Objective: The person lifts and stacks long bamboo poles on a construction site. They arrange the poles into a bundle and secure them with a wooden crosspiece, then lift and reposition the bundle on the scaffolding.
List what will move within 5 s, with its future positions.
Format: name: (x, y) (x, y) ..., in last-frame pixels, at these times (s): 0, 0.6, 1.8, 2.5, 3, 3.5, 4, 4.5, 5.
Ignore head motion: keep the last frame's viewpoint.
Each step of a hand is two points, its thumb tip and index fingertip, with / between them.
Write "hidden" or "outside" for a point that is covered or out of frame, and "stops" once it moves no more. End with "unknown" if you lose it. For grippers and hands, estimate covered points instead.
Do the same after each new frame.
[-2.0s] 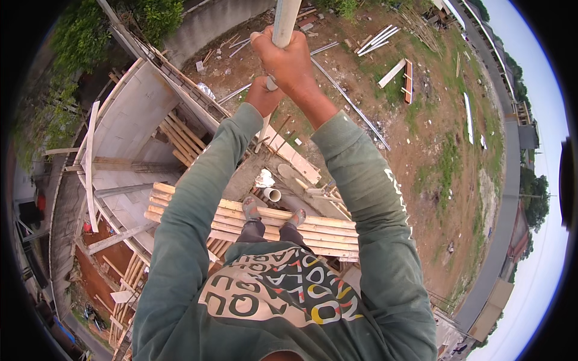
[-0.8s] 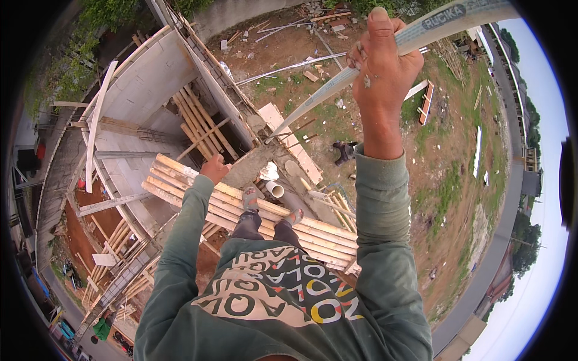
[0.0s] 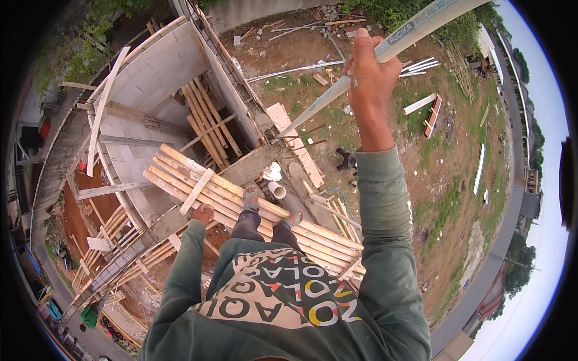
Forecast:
long white PVC pipe: (390, 48) (380, 57) (369, 53) (392, 77) (382, 55) (407, 47) (380, 52) (364, 45) (298, 31)
left hand: (210, 207)/(211, 207) (202, 227)/(202, 229) (204, 220)/(205, 221) (206, 222)/(205, 225) (208, 217)/(209, 219) (394, 89)/(377, 52) (366, 80)/(360, 81) (364, 63)/(360, 58) (333, 54)/(320, 71)
right hand: (359, 38)/(361, 56) (431, 3)/(417, 23) outside/(403, 20) (488, 21)/(466, 31) outside/(435, 10) unknown

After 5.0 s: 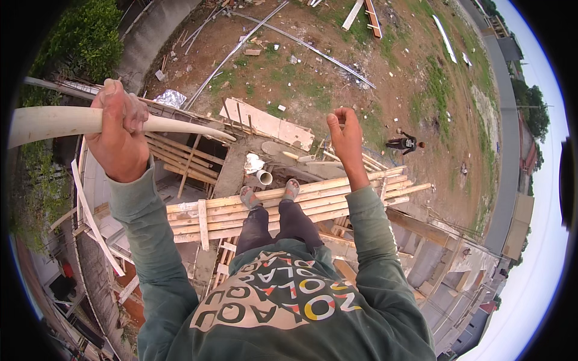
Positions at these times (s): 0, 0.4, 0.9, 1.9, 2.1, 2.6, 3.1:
long white PVC pipe: (77, 121) (181, 122) (197, 132) (204, 123) (214, 118) (234, 112) (216, 112)
left hand: (117, 92)/(125, 112) (118, 99)/(128, 119) (120, 116)/(129, 143) (145, 93)/(148, 110) (115, 79)/(124, 110) (179, 78)/(173, 105) (137, 80)/(138, 111)
right hand: (326, 119)/(336, 115) (328, 221)/(332, 222) (337, 229)/(339, 233) (332, 232)/(334, 236) (335, 230)/(337, 233) (336, 225)/(337, 229) (341, 223)/(342, 225)

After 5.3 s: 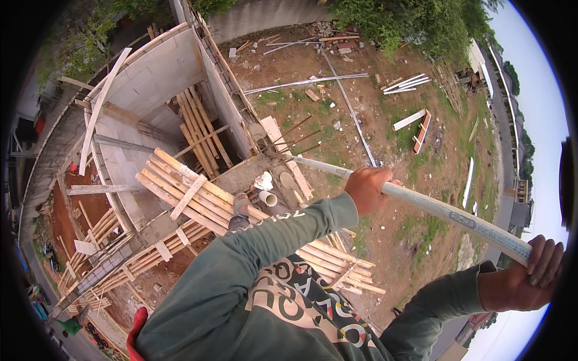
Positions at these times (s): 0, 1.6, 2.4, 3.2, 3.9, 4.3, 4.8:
long white PVC pipe: (424, 204) (412, 227) (416, 179) (435, 211) (421, 196) (408, 90) (378, 84)
left hand: (392, 184)/(379, 184) (361, 190)/(350, 191) (358, 165)/(347, 167) (376, 188)/(365, 190) (362, 178)/(353, 178) (412, 121)/(397, 129) (348, 89)/(347, 91)

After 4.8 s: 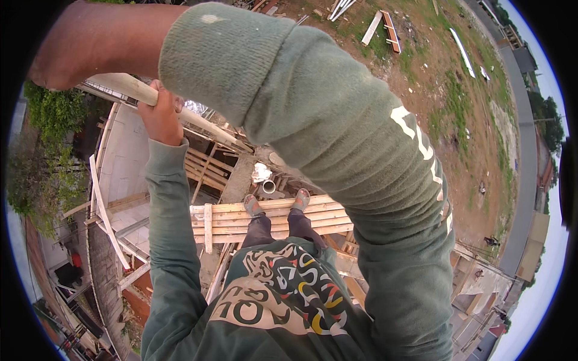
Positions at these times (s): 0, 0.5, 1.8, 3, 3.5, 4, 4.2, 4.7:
long white PVC pipe: (131, 88) (182, 106) (149, 164) (325, 155) (318, 157) (341, 168) (339, 162) (349, 162)
left hand: (169, 86)/(168, 89) (199, 94)/(196, 89) (181, 123)/(186, 141) (287, 133)/(279, 146) (286, 132)/(280, 145) (307, 145)/(300, 157) (295, 139)/(287, 154) (316, 149)/(307, 161)
right hand: (39, 85)/(75, 45) (91, 80)/(124, 53) (345, 193)/(348, 193) (472, 218)/(434, 190) (496, 266)/(454, 219) (449, 231)/(426, 204) (541, 277)/(481, 232) (453, 151)/(428, 174)

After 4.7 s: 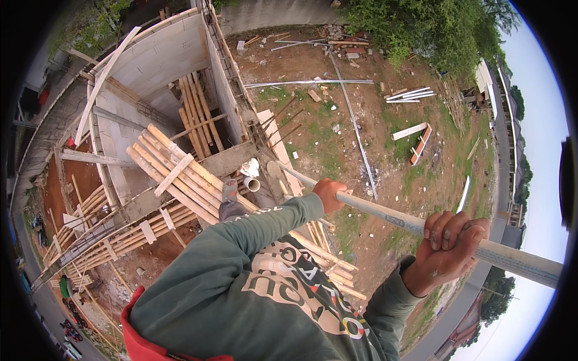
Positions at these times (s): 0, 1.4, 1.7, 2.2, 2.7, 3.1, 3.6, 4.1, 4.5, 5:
long white PVC pipe: (393, 217) (330, 64) (298, 76) (286, 112) (294, 132) (293, 137) (291, 130) (304, 126) (308, 103) (269, 50)
left hand: (348, 191)/(336, 194) (330, 118)/(317, 125) (325, 104)/(313, 113) (292, 74)/(277, 87) (306, 98)/(288, 111) (305, 105)/(288, 119) (299, 100)/(285, 113) (314, 99)/(299, 114) (327, 109)/(310, 119) (303, 73)/(294, 90)
right hand: (484, 230)/(463, 239) (449, 190)/(450, 160) (329, 228)/(331, 229) (269, 270)/(265, 272) (270, 264)/(267, 267) (265, 264)/(263, 266) (265, 267)/(264, 269) (277, 263)/(275, 265) (296, 251)/(294, 253) (307, 235)/(306, 238)

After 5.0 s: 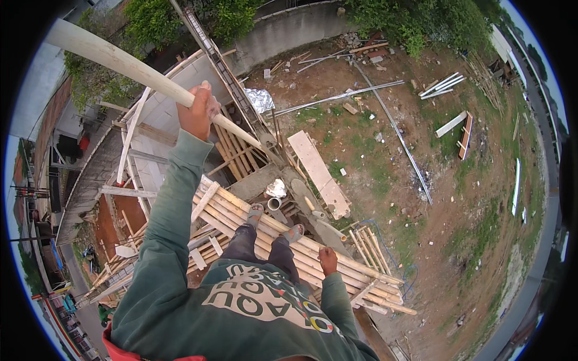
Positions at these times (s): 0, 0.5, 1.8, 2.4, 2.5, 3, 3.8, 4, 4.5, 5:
long white PVC pipe: (167, 88) (165, 15) (154, 58) (244, 115) (242, 106) (242, 74) (255, 82) (255, 69) (251, 100) (252, 112)
left hand: (207, 90)/(205, 107) (202, 2)/(200, 27) outside/(116, 23) (210, 78)/(216, 87) (212, 74)/(220, 83) (213, 179)/(216, 179) (225, 248)/(213, 237) (223, 248)/(211, 238) (220, 247)/(208, 236) (214, 243)/(204, 233)
right hand: (320, 249)/(321, 252) (316, 215)/(317, 212) (317, 155)/(337, 126) (338, 182)/(346, 175) (329, 177)/(338, 173) (241, 79)/(252, 77) (239, 76)/(240, 73) (237, 67)/(239, 63) (254, 102)/(256, 100) (259, 121)/(257, 118)

